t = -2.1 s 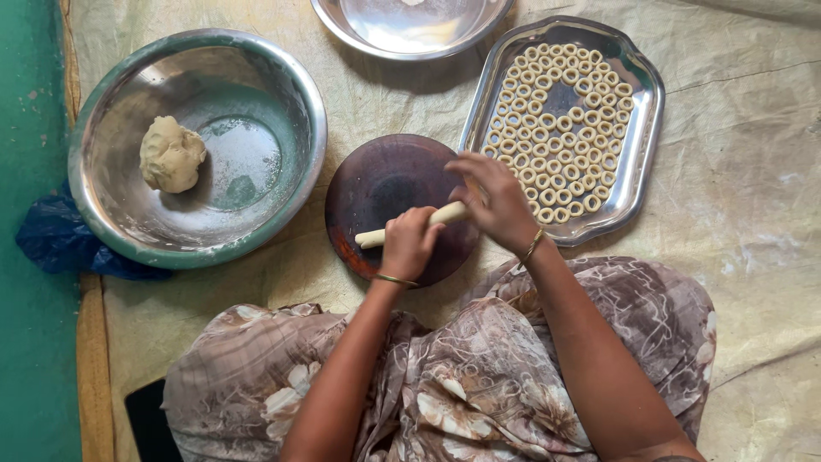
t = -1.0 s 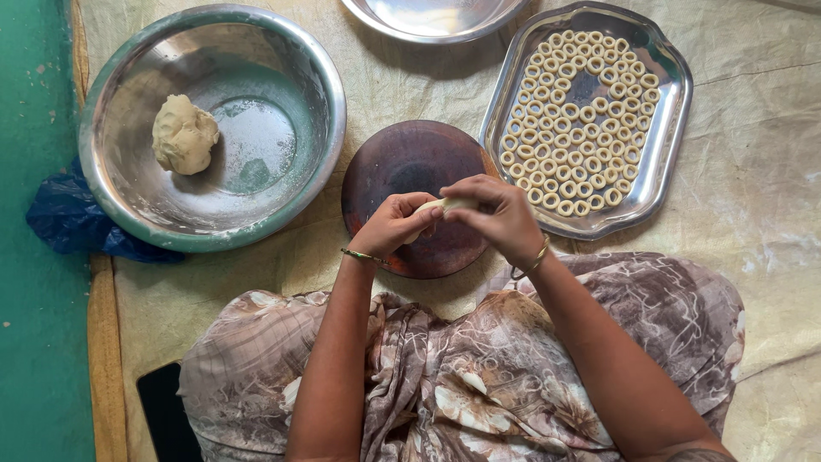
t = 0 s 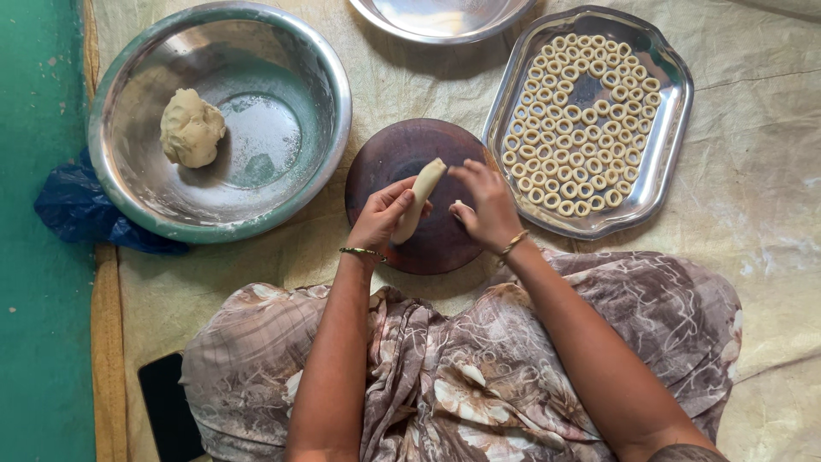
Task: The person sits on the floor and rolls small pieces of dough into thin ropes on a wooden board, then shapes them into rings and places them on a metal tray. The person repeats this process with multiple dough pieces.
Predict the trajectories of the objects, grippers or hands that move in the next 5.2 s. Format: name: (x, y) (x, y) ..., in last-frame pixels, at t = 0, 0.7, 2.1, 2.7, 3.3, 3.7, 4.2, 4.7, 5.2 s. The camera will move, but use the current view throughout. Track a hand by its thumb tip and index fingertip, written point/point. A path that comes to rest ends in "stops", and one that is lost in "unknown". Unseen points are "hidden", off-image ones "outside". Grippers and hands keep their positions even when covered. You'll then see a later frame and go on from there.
dough rope: (417, 200) (415, 241) (408, 220) (416, 235) (418, 226) (370, 207) (397, 199) (429, 213) (419, 211)
small dough piece: hidden hidden hidden hidden hidden (492, 163) (461, 173) stops
left hand: (412, 191)/(425, 179) (432, 228)/(438, 240) (408, 212)/(420, 203) (422, 231)/(435, 227) (419, 224)/(426, 234) (364, 175)/(381, 186) (384, 186)/(402, 183) (419, 219)/(425, 193) (420, 216)/(425, 196)
right hand: (448, 213)/(448, 172) (440, 232)/(431, 219) (425, 229)/(423, 181) (430, 244)/(415, 215) (424, 233)/(418, 217) (484, 172)/(481, 154) (465, 195)/(456, 174) (428, 231)/(418, 196) (426, 224)/(413, 201)

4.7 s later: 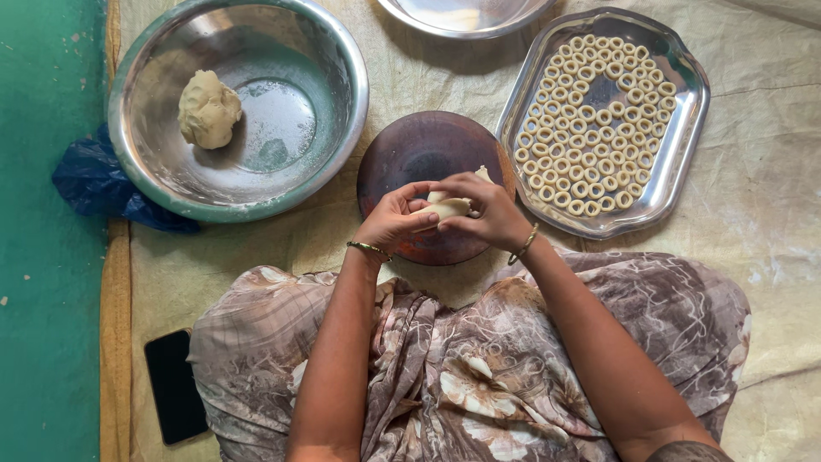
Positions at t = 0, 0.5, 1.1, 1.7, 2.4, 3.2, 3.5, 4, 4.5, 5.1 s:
dough rope: (444, 208) (434, 206) (429, 204) (440, 195) (425, 185) (447, 204) (443, 202) (438, 195) (403, 190) (405, 205)
small dough piece: hidden hidden hidden hidden (477, 185) hidden hidden hidden (497, 186) (481, 197)
small dough piece: hidden hidden hidden hidden hidden hidden hidden hidden (499, 156) (425, 226)
left hand: (434, 214)/(440, 188) (435, 210)/(440, 191) (438, 207)/(444, 186) (427, 192)/(434, 187) (405, 174)/(425, 174) (435, 197)/(447, 188) (433, 200)/(441, 192) (429, 197)/(437, 185) (393, 175)/(396, 165) (409, 211)/(403, 180)
right hand: (443, 226)/(434, 190) (440, 219)/(428, 195) (442, 218)/(432, 196) (448, 205)/(446, 186) (488, 165)/(475, 167) (439, 221)/(435, 189) (445, 214)/(438, 195) (455, 200)/(452, 183) (496, 159)/(499, 143) (447, 225)/(451, 196)

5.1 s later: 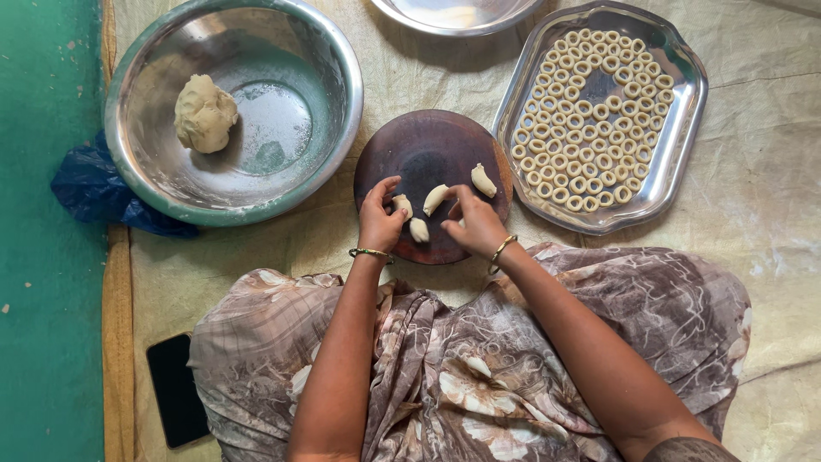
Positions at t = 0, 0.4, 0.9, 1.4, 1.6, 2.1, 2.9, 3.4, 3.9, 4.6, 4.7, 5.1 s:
dough rope: (402, 205) (392, 206) (393, 206) (383, 200) stops
small dough piece: (482, 180) (482, 180) (483, 178) (432, 189) (426, 196) (428, 200) (426, 207) (351, 187) (384, 183) (413, 192) stops
left hand: (406, 211)/(399, 180) (394, 208)/(390, 189) (396, 199)/(394, 189) (424, 191)/(433, 184) (412, 188)/(429, 185) (428, 199)/(429, 196) (422, 207)/(423, 200) (367, 173)/(363, 175) (392, 182)/(374, 162) (404, 188)/(402, 176) (404, 187)/(404, 177) (421, 194)/(428, 179)
right hand: (444, 224)/(448, 195) (461, 206)/(451, 191) (480, 189)/(487, 171) (441, 204)/(449, 167) (446, 201)/(443, 164) (436, 216)/(431, 192) (443, 209)/(436, 201) (427, 226)/(421, 220) (448, 185)/(452, 184) (445, 201)/(442, 192) (448, 198)/(443, 187) (431, 209)/(425, 189)

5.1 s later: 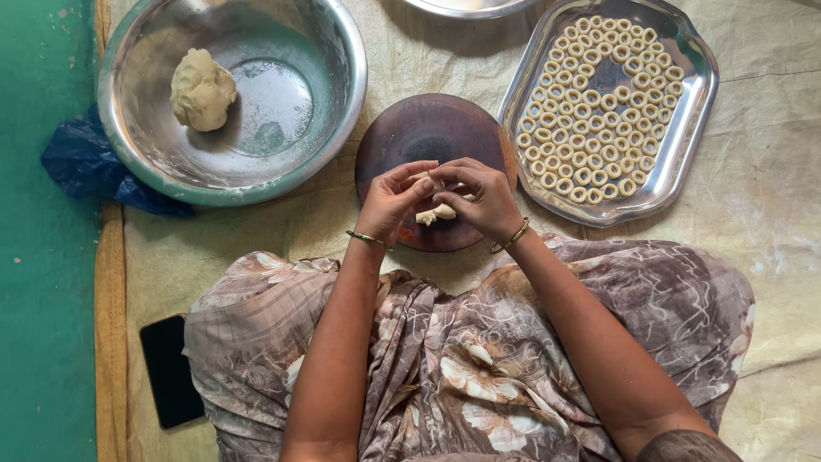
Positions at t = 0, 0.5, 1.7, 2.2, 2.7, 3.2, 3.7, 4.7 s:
small dough piece: (445, 212) (445, 212) (445, 212) (445, 212) (446, 205) (432, 200) (324, 157) (256, 149)
small dough piece: (435, 184) (423, 189) (440, 163) (460, 170) (457, 175) (455, 178) (315, 139) (274, 62)
small dough piece: (467, 189) (467, 189) (467, 189) (467, 189) (467, 189) (467, 189) (466, 189) (477, 168)
left hand: (428, 181)/(435, 166) (420, 185)/(424, 174) (366, 161)/(359, 147) (412, 159)/(405, 148) (389, 152)/(393, 159) (409, 164)/(443, 171) (277, 135)/(298, 131) (429, 192)/(430, 174)
right hand: (438, 196)/(432, 176) (435, 193)/(434, 183) (414, 181)/(413, 155) (454, 176)/(454, 157) (438, 201)/(437, 176) (434, 187)/(442, 166) (456, 176)/(463, 160) (483, 160)/(470, 157)

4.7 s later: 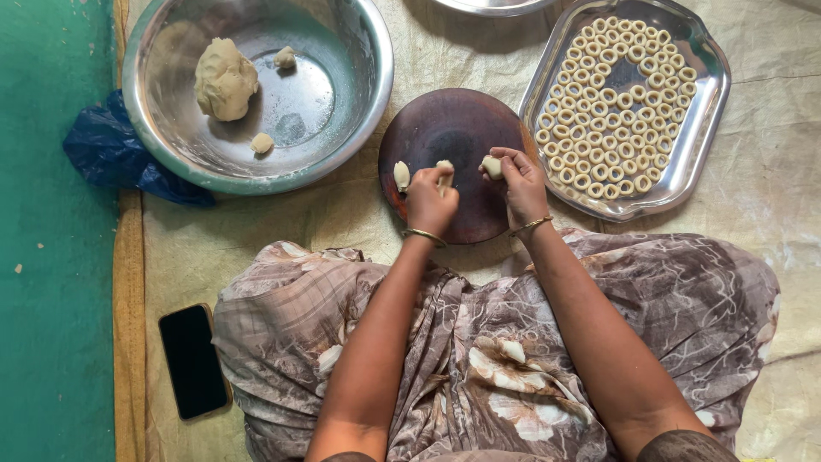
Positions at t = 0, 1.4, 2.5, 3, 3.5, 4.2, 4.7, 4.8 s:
dough rope: (402, 176) (394, 172) hidden (671, 430) (646, 385) (680, 319) (712, 304) (709, 300)
small dough piece: (444, 171) (286, 149) stops
small dough piece: (491, 167) (274, 132) stops
left hand: (449, 188)/(450, 170) (410, 161)/(391, 149) (468, 316)/(495, 255) (643, 437)/(640, 352) outside (283, 243)/(280, 243) (295, 386)/(289, 379) (285, 402)/(279, 395)
right hand: (505, 156)/(492, 153) (483, 170)/(478, 162) (544, 444)/(541, 358) (719, 314)/(653, 262) (689, 321)/(623, 311) (723, 276)/(666, 263) (763, 265)/(704, 250) (761, 260)/(700, 246)

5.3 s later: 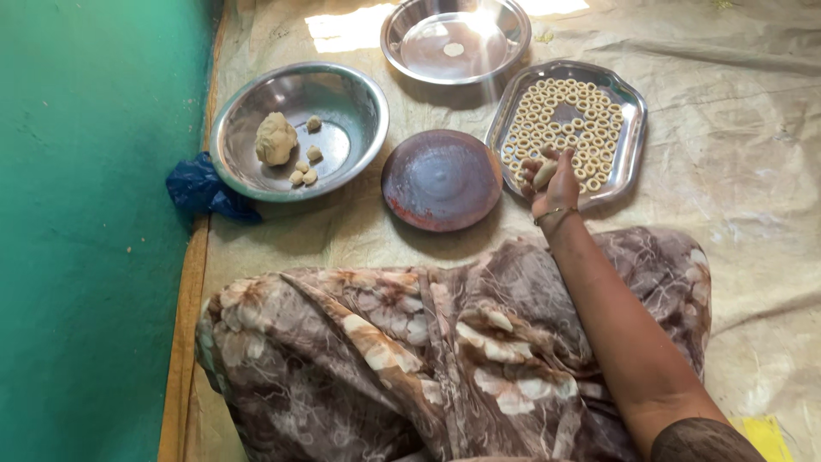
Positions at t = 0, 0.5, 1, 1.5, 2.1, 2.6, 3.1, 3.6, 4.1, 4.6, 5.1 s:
dough rope: (545, 175) (539, 183) (542, 185) (487, 177) (429, 169) (436, 184) (431, 151) (439, 175) (435, 178) (432, 180) (418, 151)
left hand: (256, 349)/(251, 347) (235, 284)/(229, 260) (455, 283)/(459, 290) (435, 213)/(444, 206) (385, 184)/(383, 179) (397, 200)/(370, 190) (396, 198)/(369, 187) (398, 195)/(375, 184) (400, 197)/(377, 186) stops
right hand: (574, 150)/(546, 152) (563, 161)/(544, 164) (565, 162)/(543, 166) (487, 158)/(481, 161) (439, 143)/(446, 122) (403, 207)/(408, 171) (418, 117)/(430, 92) (402, 192)/(412, 160) (394, 124)/(409, 95) (401, 199)/(407, 170) (395, 130)/(401, 104)

